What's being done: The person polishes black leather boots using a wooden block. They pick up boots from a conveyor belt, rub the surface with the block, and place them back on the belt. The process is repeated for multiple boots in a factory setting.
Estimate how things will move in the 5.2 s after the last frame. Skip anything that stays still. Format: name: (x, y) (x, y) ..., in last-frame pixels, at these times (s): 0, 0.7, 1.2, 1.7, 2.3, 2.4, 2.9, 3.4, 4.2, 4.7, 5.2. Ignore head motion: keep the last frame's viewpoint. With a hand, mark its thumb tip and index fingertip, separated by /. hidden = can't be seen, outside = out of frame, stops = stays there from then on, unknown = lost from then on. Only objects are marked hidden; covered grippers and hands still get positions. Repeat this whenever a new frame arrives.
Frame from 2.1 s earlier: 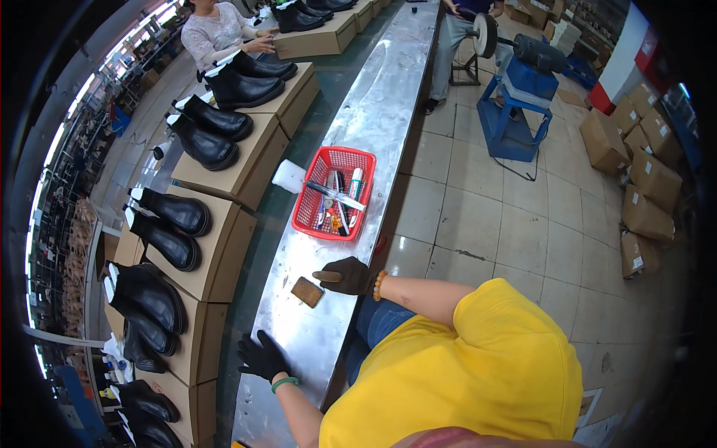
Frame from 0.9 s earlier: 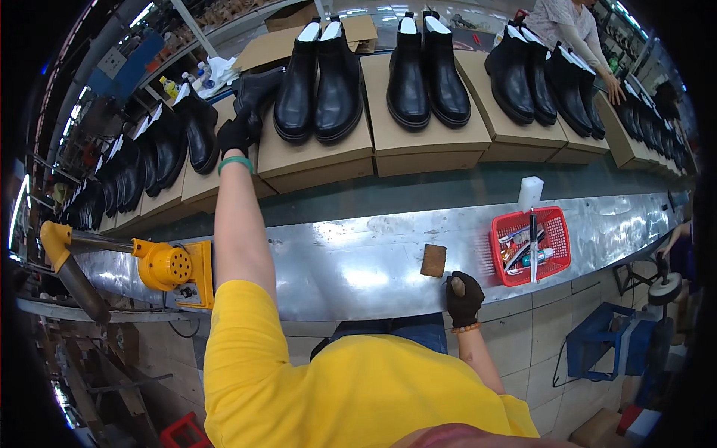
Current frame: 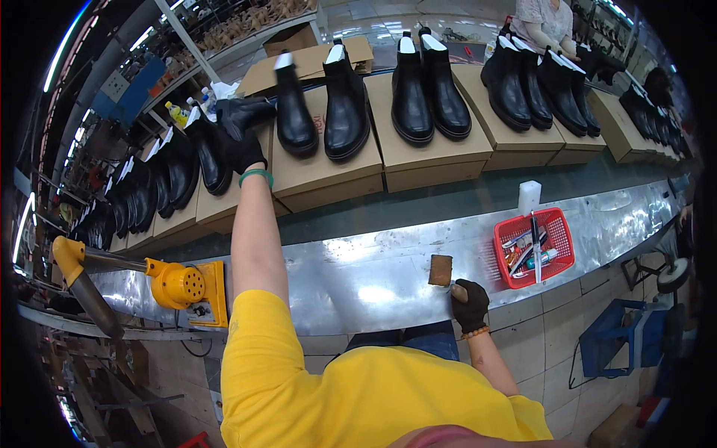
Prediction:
black leather ankle boot: (242, 115) (292, 197) (394, 315) (387, 307) (408, 307) (425, 302) (449, 286) (445, 297) (445, 304) (467, 292) (414, 295)
wooden polishing stick: (459, 293) (478, 270) (483, 280) (468, 290) (487, 272) (495, 259) (518, 248) (531, 283) (501, 288) hidden hidden
left hand: (251, 128)/(220, 123) (266, 255)/(252, 223) (345, 314)/(332, 275) (357, 299)/(335, 262) (420, 270)/(409, 219) (440, 279)/(430, 220) (409, 302)/(385, 273) (405, 305)/(391, 263) (410, 312)/(402, 260) (432, 294)/(427, 253) (415, 311)/(375, 220)
right hand: (450, 288)/(456, 284) (461, 275)/(460, 275) (469, 292)/(453, 267) (453, 302)/(441, 282) (464, 280)/(464, 253) (471, 269)/(474, 231) (496, 254)/(504, 221) (522, 279)/(521, 255) (490, 295)/(485, 285) (479, 285)/(471, 280) (418, 298)/(412, 283)

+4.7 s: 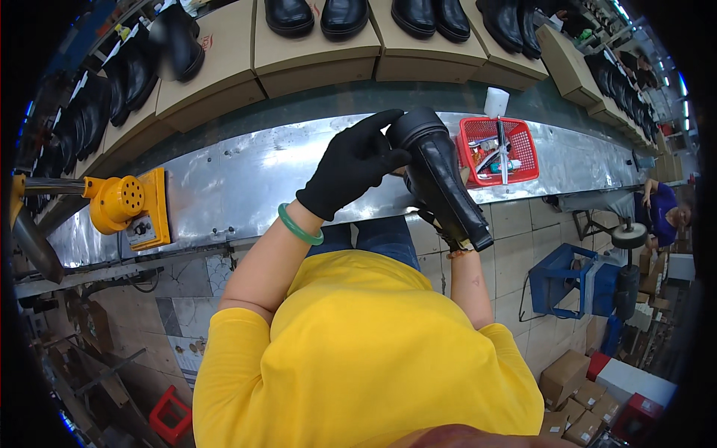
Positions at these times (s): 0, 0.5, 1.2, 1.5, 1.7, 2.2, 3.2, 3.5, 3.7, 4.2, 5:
black leather ankle boot: (437, 174) (386, 158) (327, 174) (329, 179) (327, 176) (350, 178) (288, 154) (287, 166) (293, 166) (296, 173) (315, 174)
wooden polishing stick: hidden hidden (435, 179) (436, 179) (440, 184) (462, 172) (392, 111) (401, 152) (392, 158) (386, 162) (403, 158)
left hand: (405, 159)/(399, 120) (390, 167)/(348, 73) (265, 142)/(282, 119) (268, 149)/(288, 127) (271, 149)/(292, 128) (295, 160)/(317, 153) (283, 159)/(271, 115) (250, 146)/(273, 131) (248, 146)/(278, 130) (239, 150)/(276, 128) (290, 158)/(323, 147)
right hand: (442, 183)/(432, 179) (379, 186)/(372, 172) (420, 188)/(421, 168) (417, 191)/(419, 168) (419, 194)/(420, 170) (436, 179)/(440, 152) (369, 116)/(365, 99) (384, 149)/(380, 142) (377, 157)/(372, 148) (373, 163)/(362, 147) (384, 158)/(376, 159)

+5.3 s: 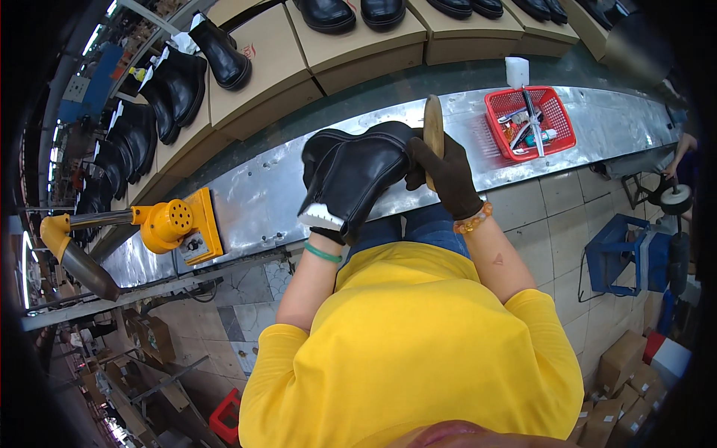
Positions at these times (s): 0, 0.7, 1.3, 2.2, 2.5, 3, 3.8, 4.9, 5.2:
black leather ankle boot: (356, 171) (344, 140) (362, 166) (358, 174) (336, 157) (283, 25) (287, 7) stops
wooden polishing stick: (434, 139) (414, 83) (396, 66) (345, 70) (428, 43) (454, 165) (447, 162) stops
left hand: (356, 165)/(373, 153) (345, 175)/(324, 150) (364, 194)/(333, 163) (361, 197)/(331, 163) (341, 193)/(320, 169) (279, 15)/(241, 14) (302, 54)/(285, 34) (335, 134)/(322, 122) (334, 135)/(321, 123)
right hand: (411, 144)/(409, 146) (404, 66)/(393, 93) (386, 22)/(384, 27) (301, 60)/(316, 62) outside (439, 152)/(440, 153) (432, 158)/(433, 152) stops

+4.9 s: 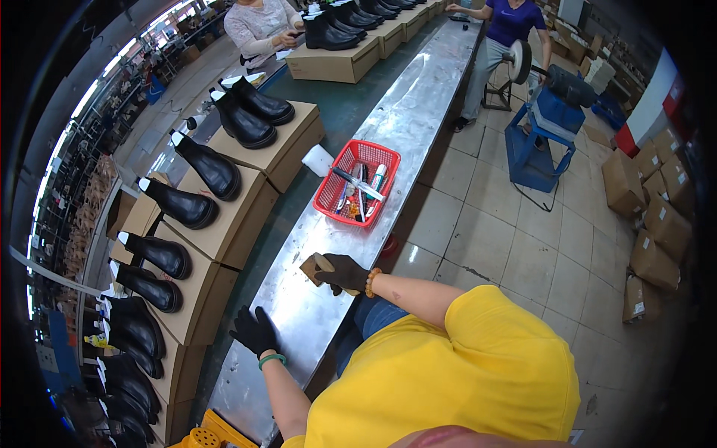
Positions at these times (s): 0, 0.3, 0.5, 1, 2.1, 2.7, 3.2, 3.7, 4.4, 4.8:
wooden polishing stick: (329, 269) (329, 270) (327, 270) (327, 273) (325, 277) (336, 269) (342, 177) (341, 163) (339, 232) (326, 289)
white lint roller: (319, 161) (319, 161) (319, 161) (319, 161) (319, 161) (319, 161) (320, 165) (326, 136) (370, 152) (370, 152)
left hand: (258, 309)/(244, 307) (257, 310)/(244, 308) (257, 310)/(244, 309) (257, 314)/(243, 312) (255, 318)/(242, 316) (255, 319)/(241, 316) (255, 320)/(240, 318) (254, 323)/(240, 321) stops
right hand: (317, 276)/(317, 269) (317, 278)/(316, 269) (317, 278)/(315, 269) (316, 282)/(315, 274) (314, 289)/(316, 283) (317, 271)/(316, 271) (344, 192)/(341, 183) (336, 182)/(336, 162) (320, 235)/(319, 230) (316, 295)/(315, 285)

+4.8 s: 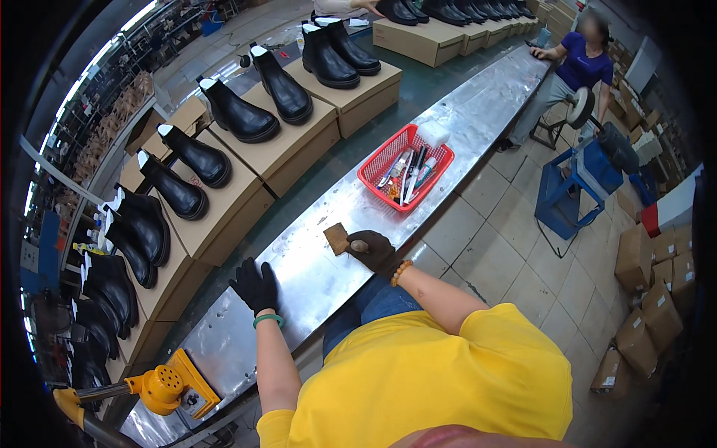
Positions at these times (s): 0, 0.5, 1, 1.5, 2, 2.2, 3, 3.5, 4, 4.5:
wooden polishing stick: (358, 246) (344, 252) (340, 255) (338, 257) (336, 258) (335, 259) (333, 260) (335, 260) (335, 260) (346, 251)
right hand: (347, 250)/(348, 239) (346, 255)/(334, 251) (345, 254)/(330, 252) (345, 255)/(330, 253) (341, 258)/(328, 255) (339, 261)/(336, 256) (339, 261)/(338, 258) (338, 264)/(338, 257) (338, 262)/(336, 255) (339, 256)/(340, 250)

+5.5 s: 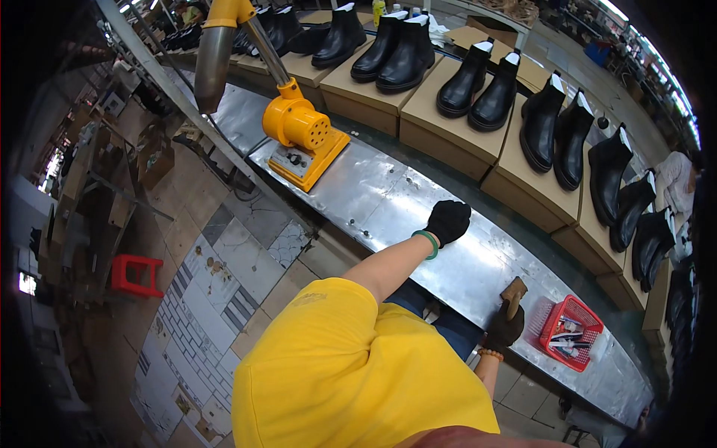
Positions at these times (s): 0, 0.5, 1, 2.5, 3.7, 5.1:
wooden polishing stick: (513, 307) (513, 305) (511, 305) (505, 306) (500, 306) (493, 277)
right hand: (506, 302)/(509, 303) (506, 301)/(509, 303) (504, 302)/(511, 299) (500, 302)/(504, 306) (495, 300)/(500, 309) (488, 279)/(494, 283)

